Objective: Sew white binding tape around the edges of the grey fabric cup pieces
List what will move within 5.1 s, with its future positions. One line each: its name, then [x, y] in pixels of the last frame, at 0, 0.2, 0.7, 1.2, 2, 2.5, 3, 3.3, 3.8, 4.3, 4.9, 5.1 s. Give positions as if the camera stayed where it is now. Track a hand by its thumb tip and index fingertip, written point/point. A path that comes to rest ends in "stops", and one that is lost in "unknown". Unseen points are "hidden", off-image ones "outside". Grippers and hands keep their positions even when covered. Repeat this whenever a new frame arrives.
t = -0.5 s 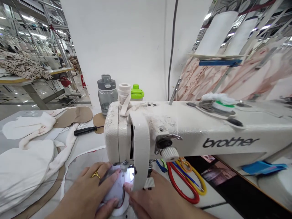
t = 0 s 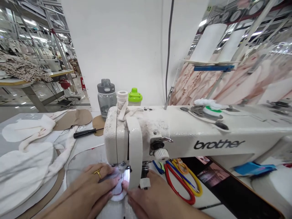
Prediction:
grey cup-shaped template with red marks: [89, 161] [89, 158] [88, 158] [89, 158] [105, 203] [114, 205] [123, 206] [122, 201] [99, 178] [102, 172] [101, 168] [101, 166]
white fabric cup piece: [119, 197] [116, 191] [116, 183] [107, 191] [119, 199] [104, 170] [102, 165] [101, 160] [82, 171] [81, 166] [81, 163] [81, 163]
left hand: [110, 188]/[120, 181] [110, 182]/[120, 178] [108, 178]/[117, 176] [103, 178]/[115, 172] [101, 192]/[115, 182] [109, 209]/[117, 184] [114, 197]/[120, 179] [113, 190]/[120, 178] [113, 197]/[119, 196] unknown
right hand: [129, 197]/[128, 194] [128, 197]/[122, 184] [127, 195]/[126, 189] [129, 197]/[134, 201] [128, 197]/[130, 197] [128, 200]/[129, 199] [134, 188]/[133, 188] [134, 189]/[134, 189] [134, 186]/[133, 185] [133, 188]/[133, 188] [133, 189]/[133, 191] [132, 192]/[132, 193]

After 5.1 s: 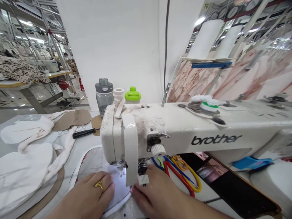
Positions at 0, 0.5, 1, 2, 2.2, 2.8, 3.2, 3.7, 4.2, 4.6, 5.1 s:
grey cup-shaped template with red marks: [100, 165] [99, 164] [96, 158] [96, 152] [96, 151] [87, 161] [85, 166] [87, 172] [88, 172] [87, 171] [86, 168]
white fabric cup piece: [80, 163] [114, 201] [112, 193] [111, 182] [112, 182] [113, 188] [76, 157] [80, 162] [79, 164] [76, 166] [73, 167]
left hand: [97, 206]/[115, 192] [91, 207]/[112, 189] [91, 191]/[115, 179] [95, 179]/[115, 172] [94, 182]/[114, 173] [103, 192]/[118, 177] unknown
right hand: [132, 190]/[132, 190] [132, 193]/[132, 192] [131, 197]/[133, 193] [128, 195]/[132, 194] [128, 197]/[132, 195] [128, 190]/[130, 190] [127, 198]/[122, 187] [129, 190]/[133, 193] [129, 193]/[131, 192] [131, 191]/[134, 194] [132, 190]/[136, 195]

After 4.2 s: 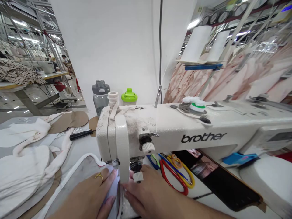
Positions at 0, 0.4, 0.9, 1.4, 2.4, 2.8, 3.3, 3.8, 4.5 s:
grey cup-shaped template with red marks: [86, 172] [85, 172] [84, 169] [84, 166] [80, 168] [79, 169] [85, 167] [84, 178] [105, 200]
white fabric cup piece: [77, 165] [73, 167] [71, 168] [109, 206] [113, 191] [114, 192] [107, 204] [119, 204] [122, 207]
left hand: [108, 194]/[116, 178] [107, 204]/[116, 176] [110, 193]/[116, 174] [111, 187]/[119, 181] [110, 181]/[116, 175] [111, 182]/[116, 176] [100, 184]/[114, 179] [109, 194]/[117, 180] [109, 183]/[113, 172]
right hand: [126, 192]/[128, 191] [128, 190]/[131, 192] [129, 189]/[133, 194] [127, 193]/[126, 190] [128, 192]/[133, 197] [127, 192]/[130, 195] [127, 189]/[130, 192] [128, 189]/[131, 192] [129, 187]/[133, 194]

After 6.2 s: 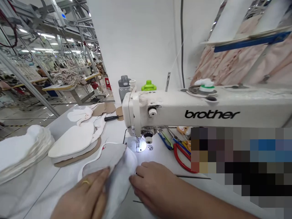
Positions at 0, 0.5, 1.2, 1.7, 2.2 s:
grey cup-shaped template with red marks: [104, 163] [81, 146] [54, 135] stops
white fabric cup piece: [120, 182] [107, 179] [50, 162] [12, 149] outside
left hand: [96, 190]/[107, 170] [65, 165]/[67, 158] [32, 133]/[33, 137] outside [62, 143]/[65, 130]

